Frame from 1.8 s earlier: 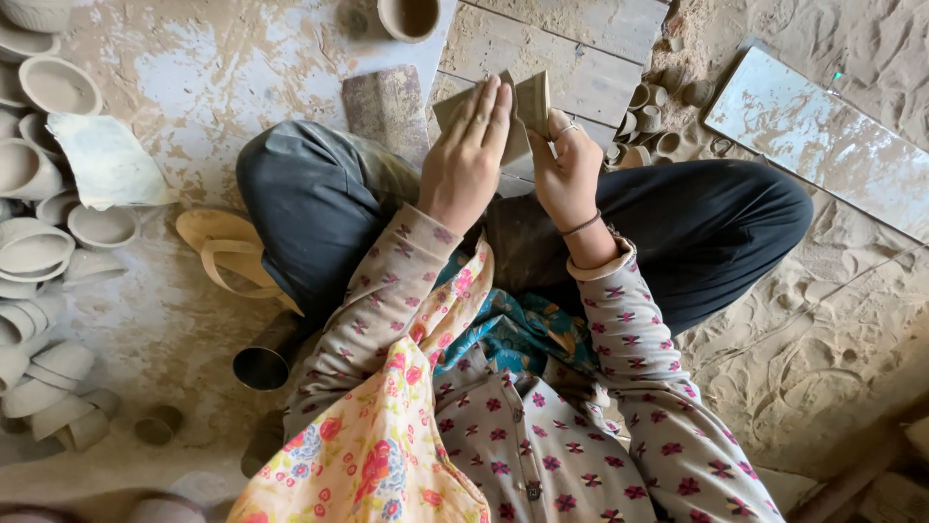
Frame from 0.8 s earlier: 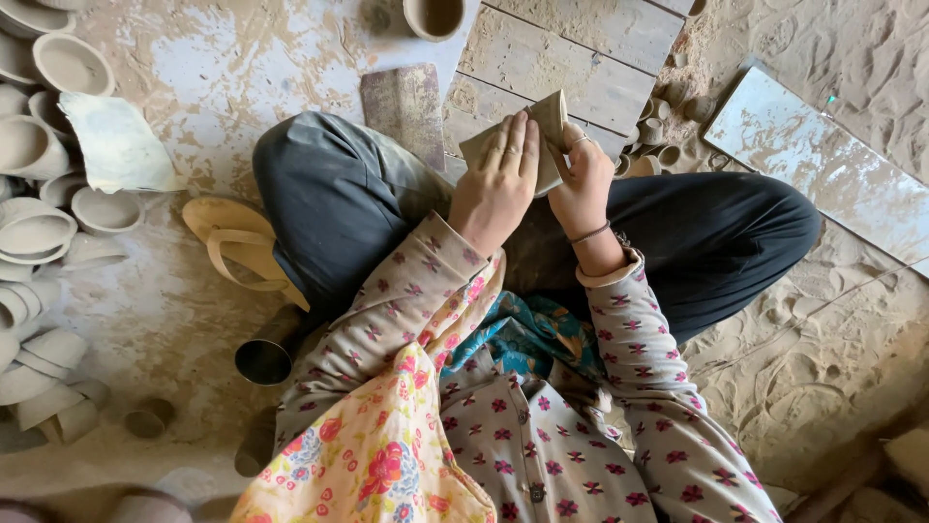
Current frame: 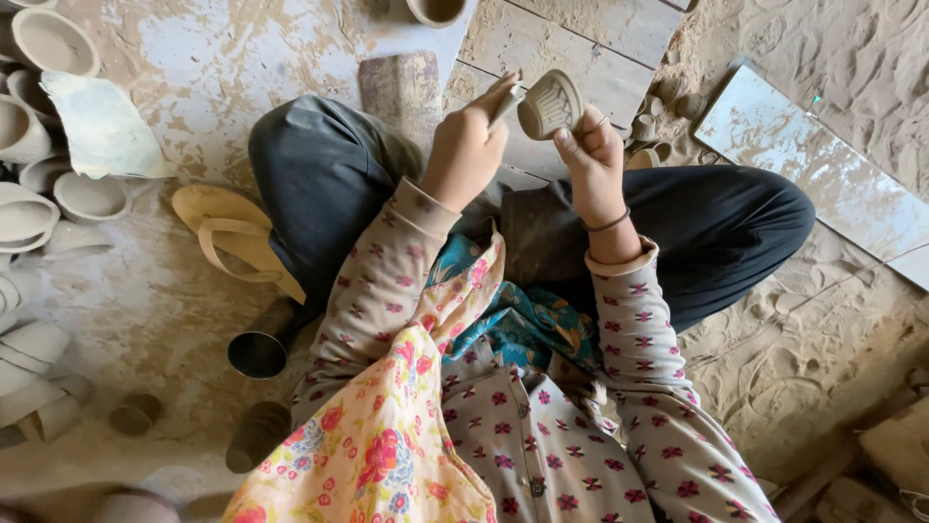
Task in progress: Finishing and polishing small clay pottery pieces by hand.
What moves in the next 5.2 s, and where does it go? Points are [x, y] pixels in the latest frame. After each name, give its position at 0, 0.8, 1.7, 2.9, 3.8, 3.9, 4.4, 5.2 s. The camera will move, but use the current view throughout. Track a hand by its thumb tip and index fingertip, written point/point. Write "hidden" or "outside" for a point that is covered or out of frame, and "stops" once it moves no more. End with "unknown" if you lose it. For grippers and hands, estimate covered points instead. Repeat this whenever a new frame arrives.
small patterned clay cup: [550, 106] [555, 108] [543, 108] [534, 119] [546, 114] [532, 122] [539, 112] [579, 129]
folded piece of sandpaper: [504, 105] [504, 102] [514, 107] [480, 123] [504, 130] [511, 115] [498, 113] [548, 151]
left hand: [501, 119]/[513, 86] [524, 116]/[533, 71] [501, 110]/[507, 74] [505, 131]/[505, 93] [516, 131]/[518, 99] [495, 122]/[503, 96] [494, 123]/[502, 78] [541, 156]/[560, 109]
right hand: [559, 131]/[557, 117] [552, 138]/[558, 110] [556, 124]/[550, 110] [530, 152]/[539, 129] [537, 146]/[543, 141] [527, 154]/[529, 140] [538, 146]/[545, 124] [629, 102]/[581, 96]

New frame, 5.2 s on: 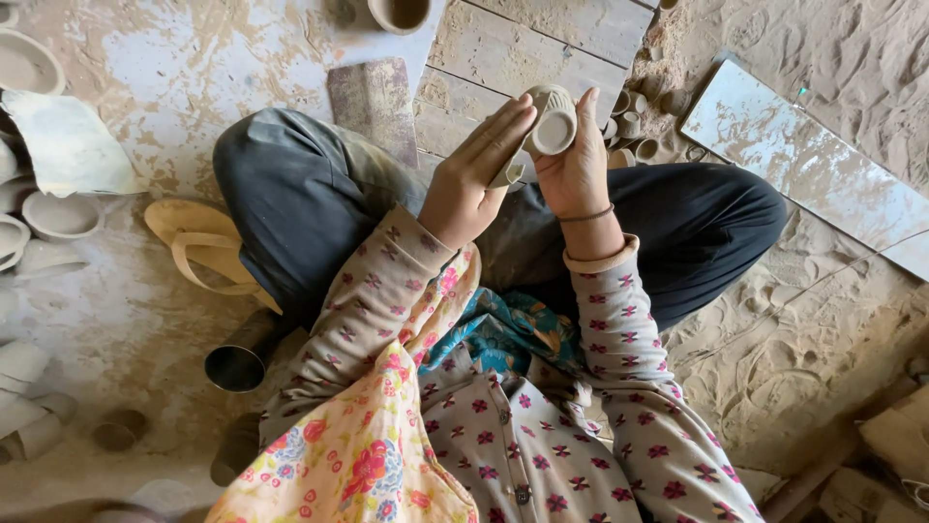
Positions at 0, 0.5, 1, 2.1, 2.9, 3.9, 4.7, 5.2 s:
small patterned clay cup: [550, 123] [526, 88] [555, 139] [539, 138] [550, 147] [524, 135] [517, 121] hidden
folded piece of sandpaper: [517, 145] [467, 113] [517, 142] [516, 115] [514, 123] [517, 101] [513, 58] [503, 91]
left hand: [511, 152]/[526, 103] [470, 128]/[474, 113] [525, 179]/[539, 119] [510, 134]/[521, 111] [541, 160]/[542, 105] [538, 64]/[529, 47] [533, 49]/[523, 39] [543, 89]/[500, 26]
right hand: [598, 94]/[551, 89] [525, 120]/[524, 90] [590, 102]/[561, 131] [579, 118]/[554, 113] [538, 135]/[534, 113] [521, 141]/[514, 135] [530, 148]/[527, 129] [512, 141]/[510, 116]

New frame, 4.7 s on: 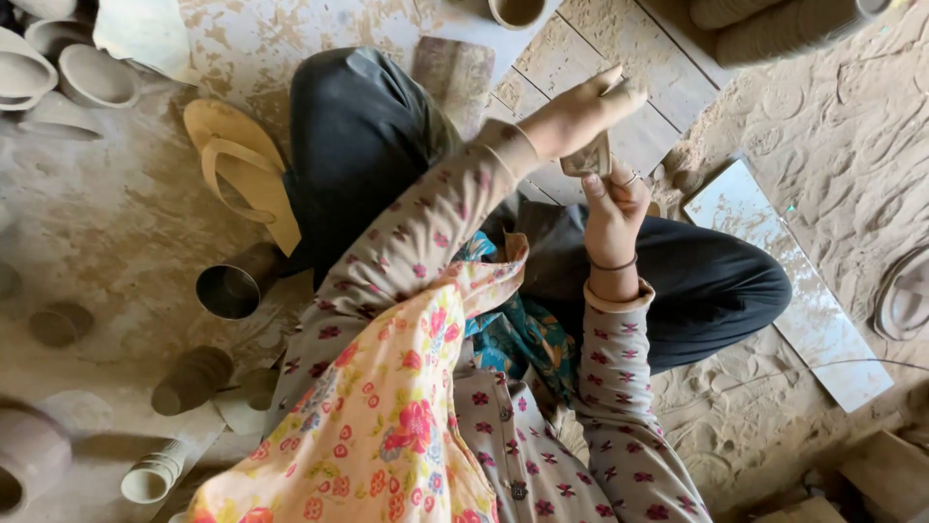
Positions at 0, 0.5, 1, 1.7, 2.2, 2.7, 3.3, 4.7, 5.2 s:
small patterned clay cup: [586, 155] hidden hidden [581, 145] hidden hidden [580, 136] [613, 143] [619, 137]
folded piece of sandpaper: [611, 99] [597, 124] [607, 119] [584, 108] [588, 109] [597, 87] [570, 102] [566, 96] [585, 115]
left hand: [640, 98]/[621, 86] [637, 137]/[616, 67] [647, 148]/[635, 66] [605, 72]/[597, 128] [614, 146]/[614, 86] [639, 117]/[608, 33] [577, 69]/[600, 101] [561, 96]/[590, 64] [593, 159]/[623, 128]
right hand: [589, 184]/[593, 165] [582, 172]/[587, 149] [582, 172]/[598, 147] [577, 180]/[583, 151] [568, 187]/[567, 169] [573, 178]/[573, 165] [577, 172]/[587, 134] [649, 154]/[625, 127] [599, 164]/[608, 145]

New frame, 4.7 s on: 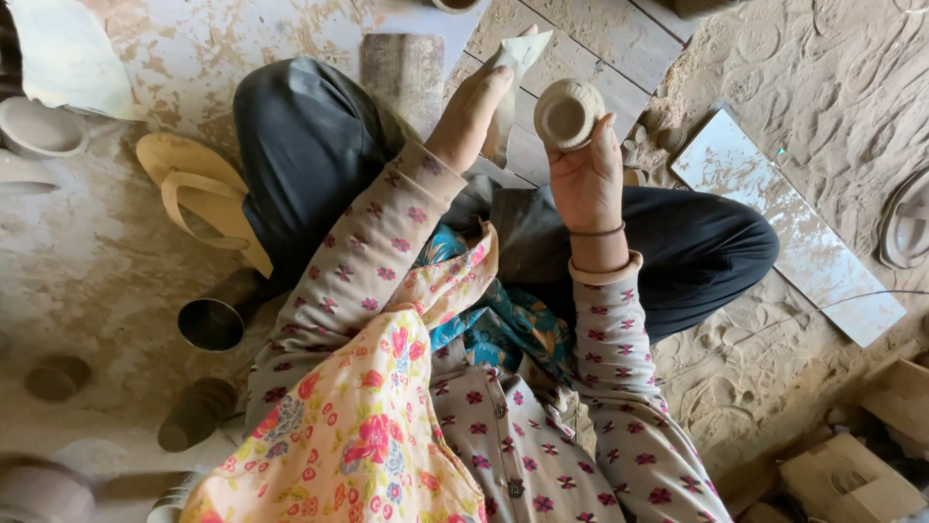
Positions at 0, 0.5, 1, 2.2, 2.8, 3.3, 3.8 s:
small patterned clay cup: [569, 115] [577, 106] [566, 105] [595, 135] [616, 164] [614, 159] [593, 168]
folded piece of sandpaper: [512, 73] [536, 90] [506, 88] [542, 102] [586, 142] [585, 134] [519, 94]
left hand: [506, 74]/[533, 33] [551, 136]/[577, 98] [513, 94]/[508, 108] [552, 145]/[571, 100] [591, 177]/[599, 133] [585, 175]/[595, 134] [522, 106]/[526, 136]
right hand: [607, 122]/[580, 96] [561, 137]/[567, 116] [567, 142]/[575, 103] [626, 111]/[594, 106] [626, 136]/[603, 123] [627, 135]/[603, 123] [624, 117]/[604, 146]

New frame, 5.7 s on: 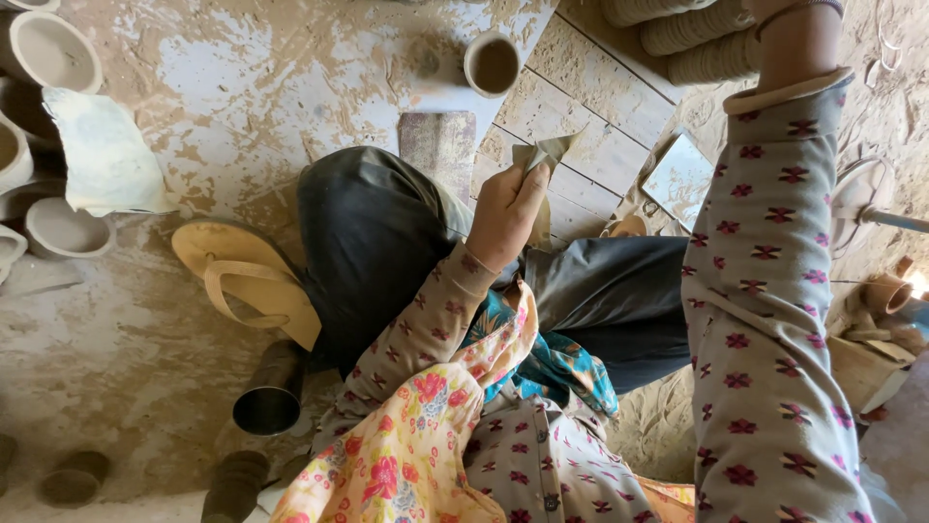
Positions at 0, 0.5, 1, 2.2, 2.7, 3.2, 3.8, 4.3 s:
folded piece of sandpaper: [541, 161] [546, 166] [549, 160] [570, 151] [568, 176] [565, 167] [585, 149] [626, 96]
bunch of small clay cups: hidden hidden hidden hidden hidden hidden [64, 320] [531, 195]

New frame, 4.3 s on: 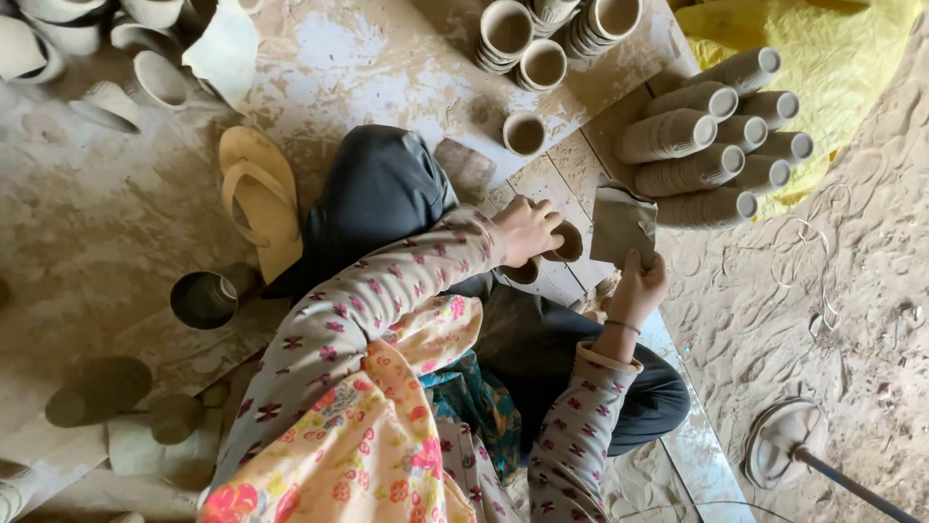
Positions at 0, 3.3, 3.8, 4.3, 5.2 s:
folded piece of sandpaper: [624, 228] [530, 327] [545, 338] [526, 338] [626, 334]
bunch of small clay cups: [543, 251] [544, 218] stops
bunch of small clay cups: hidden hidden hidden [503, 160] [541, 282]
right hand: [636, 248]/[633, 253] [550, 350]/[559, 355] [567, 359]/[574, 366] [550, 362]/[558, 366] [648, 363]/[652, 368]

